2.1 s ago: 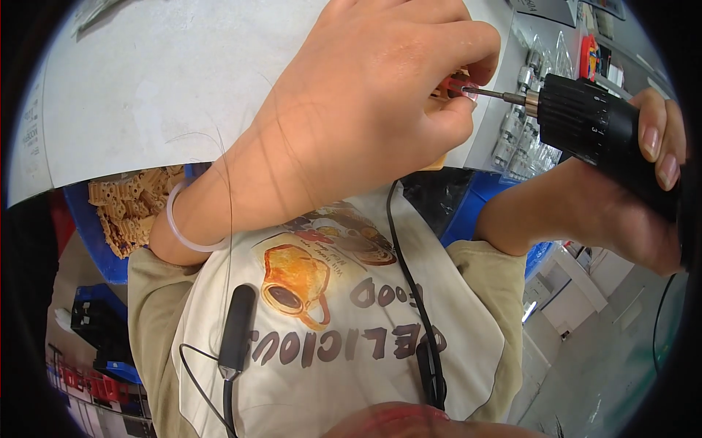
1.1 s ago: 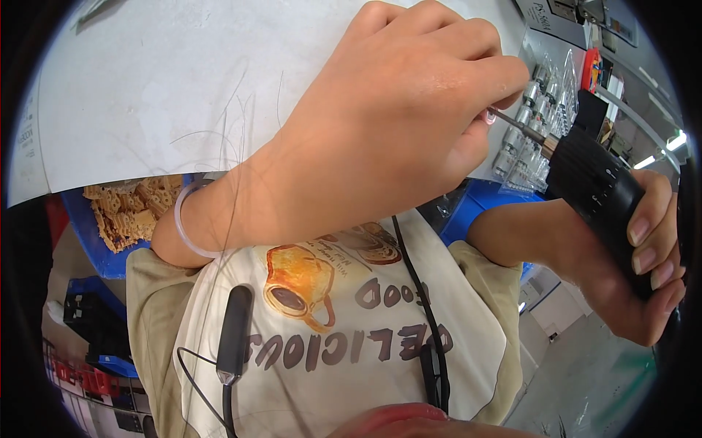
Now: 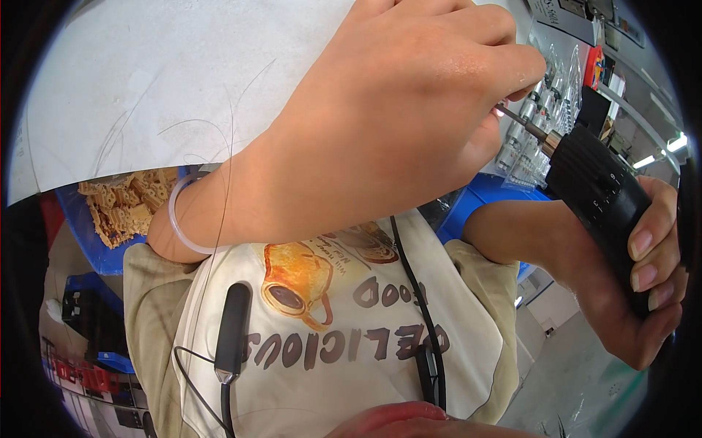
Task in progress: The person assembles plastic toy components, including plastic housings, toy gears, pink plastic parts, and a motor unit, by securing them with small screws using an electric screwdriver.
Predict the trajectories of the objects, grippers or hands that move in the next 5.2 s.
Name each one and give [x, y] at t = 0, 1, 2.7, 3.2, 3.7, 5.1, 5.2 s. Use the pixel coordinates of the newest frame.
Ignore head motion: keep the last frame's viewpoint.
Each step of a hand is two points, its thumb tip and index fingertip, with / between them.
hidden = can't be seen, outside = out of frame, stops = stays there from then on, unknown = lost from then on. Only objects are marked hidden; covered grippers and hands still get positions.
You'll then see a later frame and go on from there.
black electric screwdriver: [603, 197] [599, 194] [592, 142] [554, 99] [517, 70] hidden hidden
tan plastic housing with pink part: [496, 113] hidden [430, 102] [405, 93] [390, 74] [472, 125] [478, 129]
left hand: [467, 108]/[478, 71] [470, 106]/[468, 71] [491, 126]/[505, 98] [394, 160]/[464, 54] [414, 144]/outside [463, 151]/outside [456, 159]/[469, 11]
right hand: [645, 342]/[633, 306] [654, 321]/[646, 293] unknown

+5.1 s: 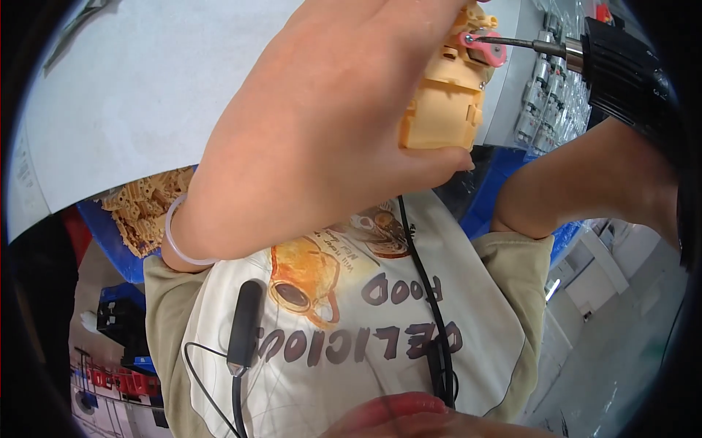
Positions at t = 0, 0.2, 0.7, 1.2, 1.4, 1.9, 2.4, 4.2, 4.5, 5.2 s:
black electric screwdriver: hidden hidden hidden [649, 143] [644, 139] [631, 223] [629, 199] [623, 220] [623, 208] [621, 184]
tan plastic housing with pink part: [450, 85] [456, 88] [446, 102] [451, 108] [456, 108] [468, 117] hidden [448, 36] [441, 107] [435, 115]
left hand: [443, 116]/outside [436, 128]/outside [439, 100]/outside [443, 104]/outside [442, 107]/outside [443, 128]/[493, 0] [428, 141]/[483, 2] [456, 169]/[473, 33] [422, 162]/[462, 4] [413, 161]/outside

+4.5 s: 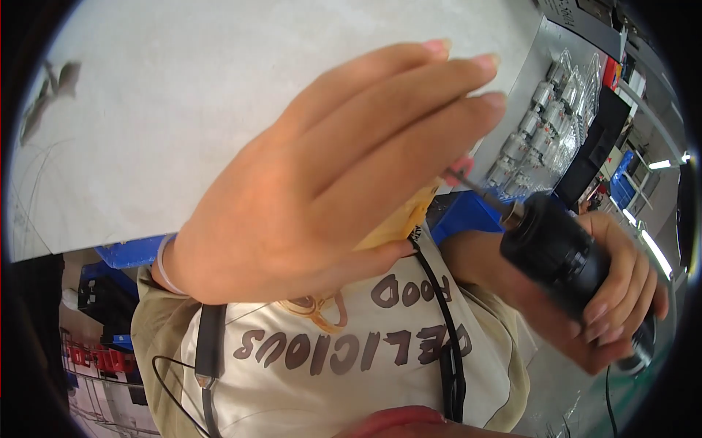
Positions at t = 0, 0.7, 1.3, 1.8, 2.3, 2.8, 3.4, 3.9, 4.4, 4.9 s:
black electric screwdriver: [556, 305] [565, 280] [565, 299] [566, 269] [551, 278] [568, 233] [623, 194] [593, 212] [643, 176] [595, 77]
tan plastic housing with pink part: [411, 206] [404, 215] [385, 239] [380, 227] [400, 209] [443, 177] [464, 171] [465, 157] [464, 87] [456, 61]
left hand: [388, 236]/[464, 107] [381, 231]/[478, 96] [366, 256]/[453, 113] [394, 258]/[446, 99] [399, 250]/[449, 93] [443, 210]/[513, 77] [459, 197]/[526, 44] [476, 188]/[541, 33] [476, 143]/outside [393, 77]/outside

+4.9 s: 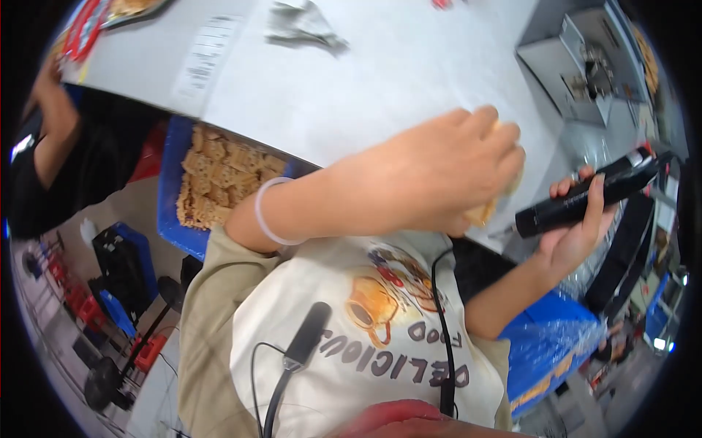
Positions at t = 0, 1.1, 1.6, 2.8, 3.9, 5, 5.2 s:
black electric screwdriver: [581, 200] [561, 194] [567, 204] hidden [550, 186] [538, 180] [538, 180]
tan plastic housing with pink part: [488, 197] outside hidden hidden hidden hidden hidden
crumpled gray cloth: [304, 27] [304, 27] [304, 27] [472, 254] outside stops
right hand: [597, 177]/[603, 167] [564, 177]/[586, 164] [583, 192]/[588, 176] unknown

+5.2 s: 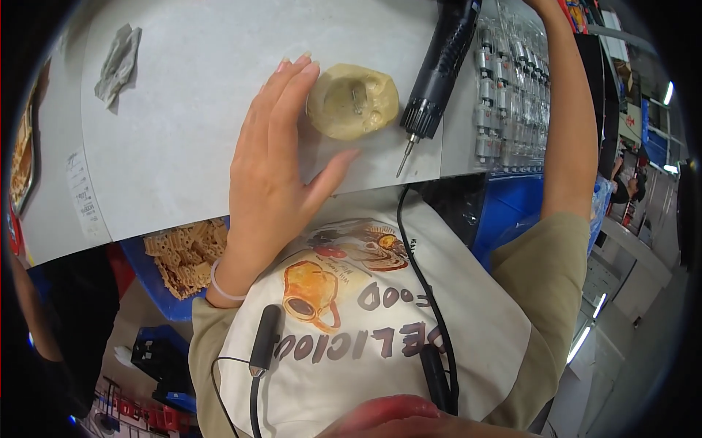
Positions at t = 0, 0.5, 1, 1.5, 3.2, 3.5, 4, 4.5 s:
tan plastic housing: hidden [606, 62] [486, 114] [455, 114] [497, 63] [498, 61] [525, 125] [355, 142]
left hand: [341, 151]/[315, 66] [356, 162]/[345, 59] [340, 148]/[363, 74] [352, 163]/[358, 74] [354, 170]/[328, 128] [349, 168]/[345, 137] [349, 158]/[357, 141] [299, 135]/[293, 44]
right hand: outside [596, 66]/[616, 33] [452, 130]/[493, 34] [433, 134]/[447, 61] [442, 82]/[567, 62] [438, 75]/[569, 55] [460, 128]/[608, 115] [424, 155]/[510, 71]

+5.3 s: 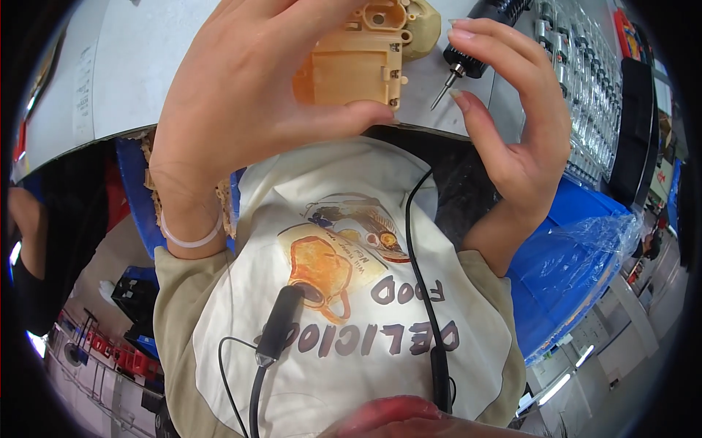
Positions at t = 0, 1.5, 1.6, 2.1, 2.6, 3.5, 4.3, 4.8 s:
clear plastic motor tray: [579, 88] [579, 88] [579, 88] [579, 88] [589, 109] [590, 104] [603, 125] [609, 128]
left hand: [381, 112]/outside [363, 114]/[395, 0] [370, 113]/[401, 0] [367, 113]/[393, 4] [368, 112]/[396, 8] [357, 119]/[388, 7] [359, 114]/[379, 3] [353, 114]/[374, 6]
right hand: [477, 96]/[460, 39] [615, 71]/[630, 48] unknown

